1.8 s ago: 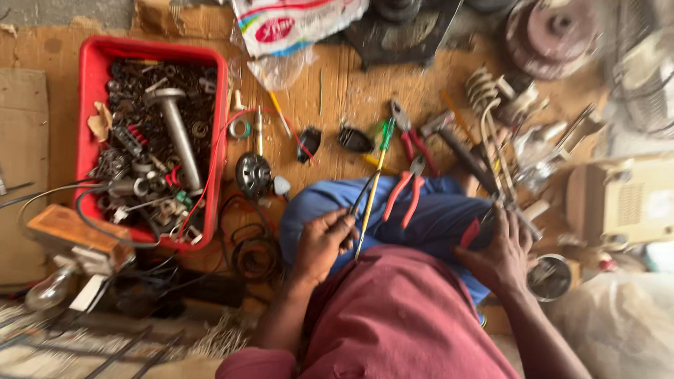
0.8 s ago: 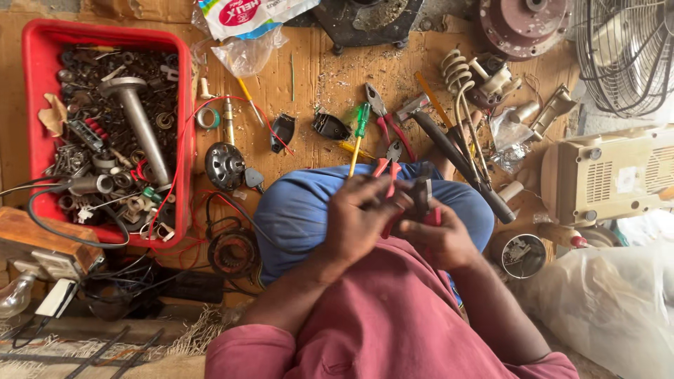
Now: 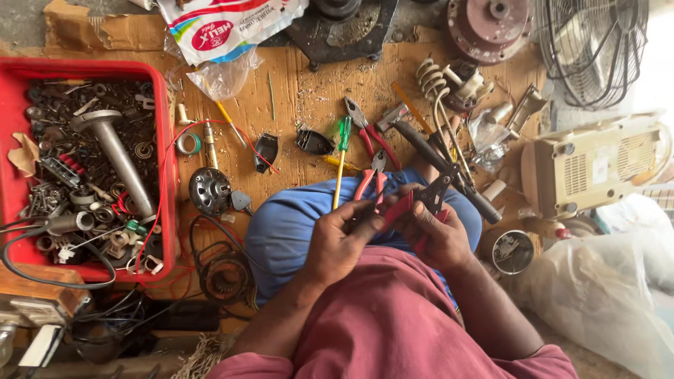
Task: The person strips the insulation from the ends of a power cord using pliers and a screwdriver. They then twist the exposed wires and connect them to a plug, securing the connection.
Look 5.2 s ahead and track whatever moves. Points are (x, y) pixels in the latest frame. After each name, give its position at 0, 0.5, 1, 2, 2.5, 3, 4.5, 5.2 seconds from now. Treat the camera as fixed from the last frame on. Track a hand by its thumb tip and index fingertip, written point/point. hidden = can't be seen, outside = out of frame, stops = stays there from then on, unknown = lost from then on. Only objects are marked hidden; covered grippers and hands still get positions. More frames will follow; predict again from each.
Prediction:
red-handled black wire stripper: (425, 202) (408, 220) (460, 241) (553, 279) (425, 212) (405, 221) (413, 236) (370, 223)
black power cord: (360, 217) (361, 233) (287, 195) (297, 197) (359, 229) (376, 247) (328, 198) (316, 171)
left hand: (381, 219)/(382, 204) (376, 243)/(380, 235) (290, 201)/(299, 197) (298, 204)/(305, 199) (369, 214)/(379, 214) (387, 231)/(394, 240) (337, 196)/(343, 187) (320, 181)/(321, 174)
right hand: (424, 208)/(403, 193) (420, 236)/(406, 226) (545, 315)/(555, 285) (541, 305)/(554, 265) (438, 238)/(419, 198) (406, 216)/(391, 198) (448, 250)/(433, 230) (352, 266)/(340, 230)

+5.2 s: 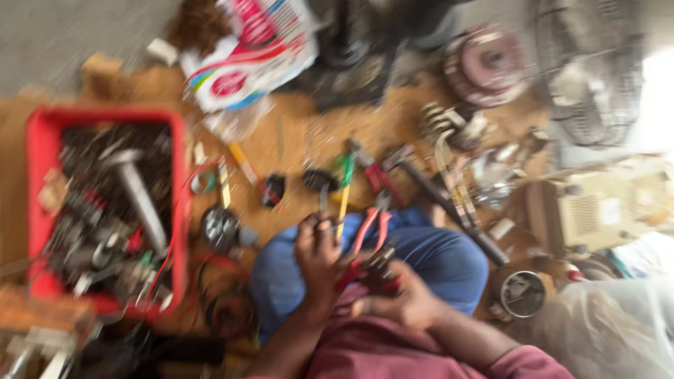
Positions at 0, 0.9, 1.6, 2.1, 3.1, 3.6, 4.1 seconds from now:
red-handled black wire stripper: (374, 270) (408, 232) (384, 261) (383, 258) (385, 268) (377, 265) (396, 258)
black power cord: (322, 213) (363, 252) (354, 242) (355, 239) (361, 242) (356, 236) (366, 227)
left hand: (327, 223)/(327, 216) (362, 257)/(371, 255) (350, 247)/(358, 242) (356, 246)/(360, 241) (358, 248)/(361, 247) (357, 242)/(358, 250) (366, 234)/(372, 222)
right hand: (355, 314)/(344, 276) (384, 239)/(379, 241) (383, 279)/(382, 243) (387, 289)/(384, 242) (382, 301)/(380, 260) (380, 281)/(380, 275) (388, 283)/(387, 244)

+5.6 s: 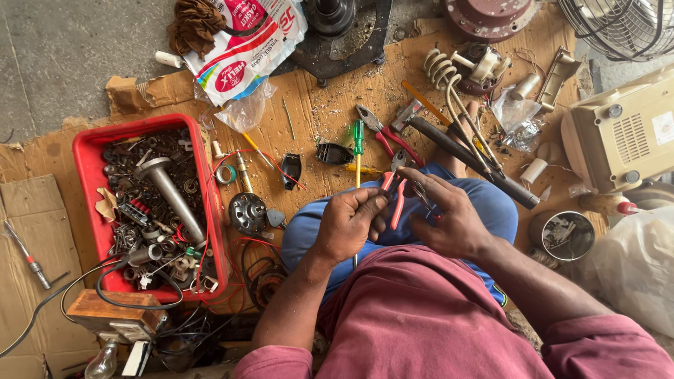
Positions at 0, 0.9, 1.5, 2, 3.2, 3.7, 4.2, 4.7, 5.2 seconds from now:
red-handled black wire stripper: (428, 204) (405, 211) (401, 207) (399, 204) (405, 197) (391, 201) (388, 199) (387, 202) (412, 197)
black power cord: (386, 194) (373, 180) (374, 180) (375, 178) (377, 183) (361, 173) (364, 177) stops
left hand: (384, 200)/(393, 199) (373, 191)/(374, 176) (375, 190)/(375, 175) (374, 188)/(375, 176) (372, 188)/(379, 178) (362, 183)/(361, 170) (365, 184)/(366, 172) (368, 191)/(370, 179) (362, 186)/(370, 181)
right hand: (420, 219)/(404, 171) (390, 240)/(392, 208) (387, 238)/(386, 200) (390, 235)/(386, 207) (397, 227)/(388, 198) (383, 227)/(377, 186) (381, 233)/(377, 202) (385, 231)/(379, 206) (410, 227)/(397, 171)

